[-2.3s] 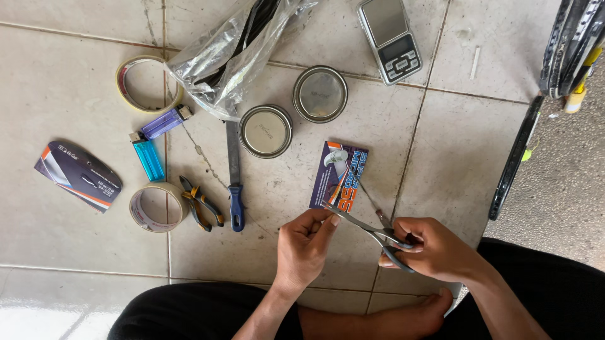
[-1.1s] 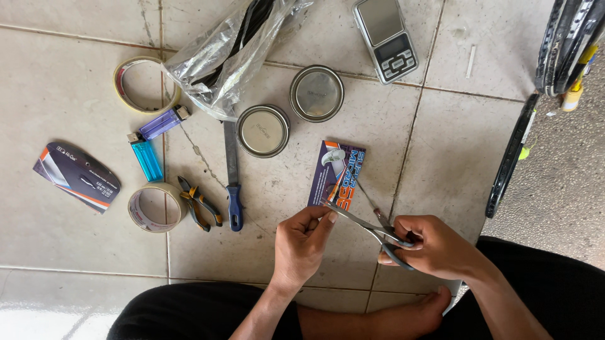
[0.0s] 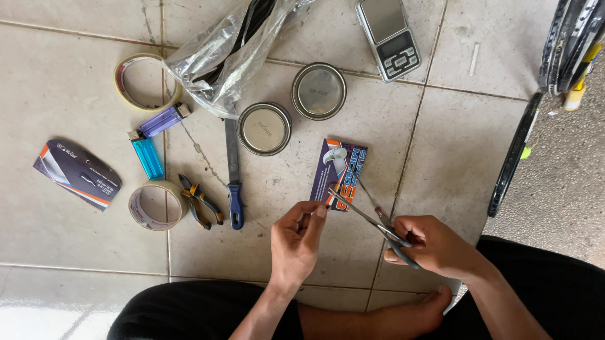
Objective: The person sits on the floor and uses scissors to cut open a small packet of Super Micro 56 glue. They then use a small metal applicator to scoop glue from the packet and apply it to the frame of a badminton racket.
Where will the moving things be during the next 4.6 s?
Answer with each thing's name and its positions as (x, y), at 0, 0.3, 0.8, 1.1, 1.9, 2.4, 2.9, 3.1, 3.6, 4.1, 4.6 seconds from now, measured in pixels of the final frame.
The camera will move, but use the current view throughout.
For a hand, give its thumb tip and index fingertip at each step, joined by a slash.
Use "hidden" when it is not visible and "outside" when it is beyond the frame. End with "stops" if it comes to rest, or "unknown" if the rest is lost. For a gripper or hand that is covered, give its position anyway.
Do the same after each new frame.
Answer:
right hand: (384, 255)/(413, 248) (373, 261)/(402, 249) (371, 259)/(406, 248) (374, 259)/(407, 248) (378, 258)/(411, 249) (378, 257)/(412, 248) (378, 256)/(413, 247) (379, 256)/(414, 248) (385, 255)/(411, 249) (377, 260)/(402, 250) (372, 261)/(402, 252)

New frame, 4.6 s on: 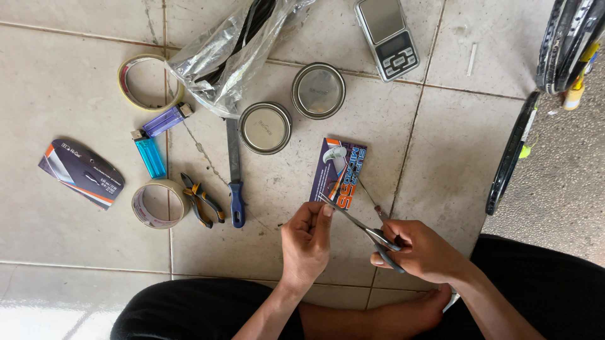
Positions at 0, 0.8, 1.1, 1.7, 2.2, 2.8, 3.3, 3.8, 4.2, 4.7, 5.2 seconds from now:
black-handled scissors: (366, 229) (369, 229) (371, 229) (372, 229) (420, 192) (391, 225) stops
small metal applicator with brown handle: (372, 199) (372, 199) (372, 199) (372, 199) (372, 199) (373, 196) (370, 204) (367, 213) (373, 203) (371, 214) (389, 252)
thin black fiber strip: (313, 220) (313, 220) (314, 219) (310, 217) (264, 154) stops
left hand: (328, 207)/(330, 221) (327, 208)/(328, 223) (329, 208)/(330, 223) (327, 205)/(329, 217) (277, 190)/(264, 164) (341, 215)/(312, 182) (333, 214)/(317, 176) (332, 214)/(317, 177) (333, 214)/(315, 178) (335, 208)/(311, 174) (329, 217)/(319, 184)
right hand: (372, 258)/(401, 249) (376, 256)/(409, 248) (375, 256)/(410, 248) (379, 256)/(409, 250) (413, 193)/(429, 194) (367, 199)/(380, 182) (382, 201)/(370, 192) (375, 207)/(366, 203) (384, 200)/(375, 195) (381, 210)/(374, 203) (397, 234)/(390, 230)

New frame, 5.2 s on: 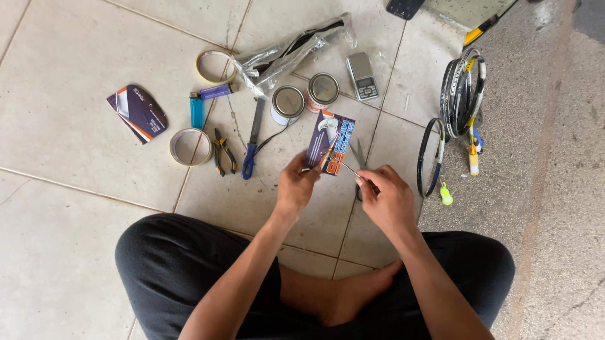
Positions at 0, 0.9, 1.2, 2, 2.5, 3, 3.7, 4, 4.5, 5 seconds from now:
purple Super Micro packet card: (330, 143) (325, 136) (325, 139) (325, 144) (311, 151) (314, 154) (317, 159) (319, 156) (319, 155) (309, 153)
small metal applicator with brown handle: (358, 176) (353, 172) (351, 173) (357, 172) (350, 176) (346, 178) (346, 182) (351, 181) (355, 179) (354, 172)
left hand: (318, 169)/(313, 151) (330, 170)/(330, 158) (332, 174)/(333, 162) (330, 171)/(338, 162) (330, 174)/(330, 166) (333, 178)/(334, 170) (335, 183)/(339, 174) (337, 180)/(342, 171) (338, 178)/(341, 169) (331, 175)/(330, 169)
right hand: (363, 180)/(358, 174) (357, 173)/(354, 192) (356, 172)/(362, 191) (358, 168)/(361, 194) (354, 182)/(362, 187) (346, 182)/(353, 189) (346, 181)/(342, 201) (350, 174)/(342, 201) (351, 176)/(348, 188) (357, 179)/(357, 174)

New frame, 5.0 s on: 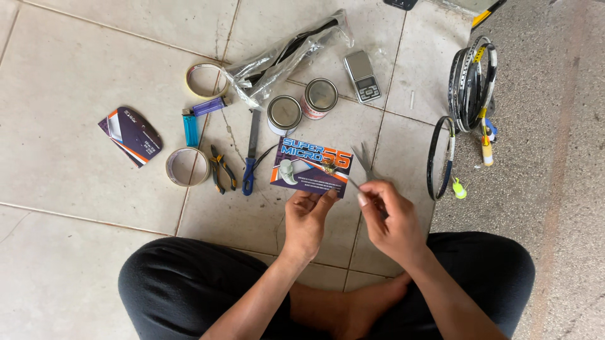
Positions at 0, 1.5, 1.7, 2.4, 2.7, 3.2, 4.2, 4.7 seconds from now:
purple Super Micro packet card: (311, 167) (315, 167) (315, 168) (325, 167) (321, 163) (319, 174) stops
small metal applicator with brown handle: (359, 191) (354, 195) (352, 196) (359, 206) (356, 199) (367, 191) (352, 197) (352, 197)
left hand: (335, 190)/(334, 183) (340, 192)/(339, 184) (340, 192)/(339, 183) (343, 195)/(345, 187) (336, 194)/(338, 181) (309, 186)/(306, 159) (315, 202)/(307, 171) (314, 202)/(307, 171)
right hand: (363, 195)/(363, 190) (359, 195)/(356, 198) (357, 194)/(353, 200) (356, 200)/(352, 206) (353, 195)/(345, 209) (369, 192)/(363, 186) (360, 202)/(351, 198) (358, 203)/(350, 199)

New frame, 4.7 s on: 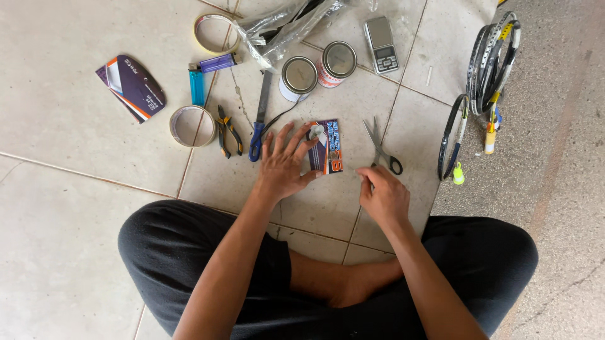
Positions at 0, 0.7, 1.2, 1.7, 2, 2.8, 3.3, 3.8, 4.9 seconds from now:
left hand: (321, 173)/(317, 142) (318, 183)/(317, 141) (315, 187)/(319, 138) (321, 177)/(320, 140) stops

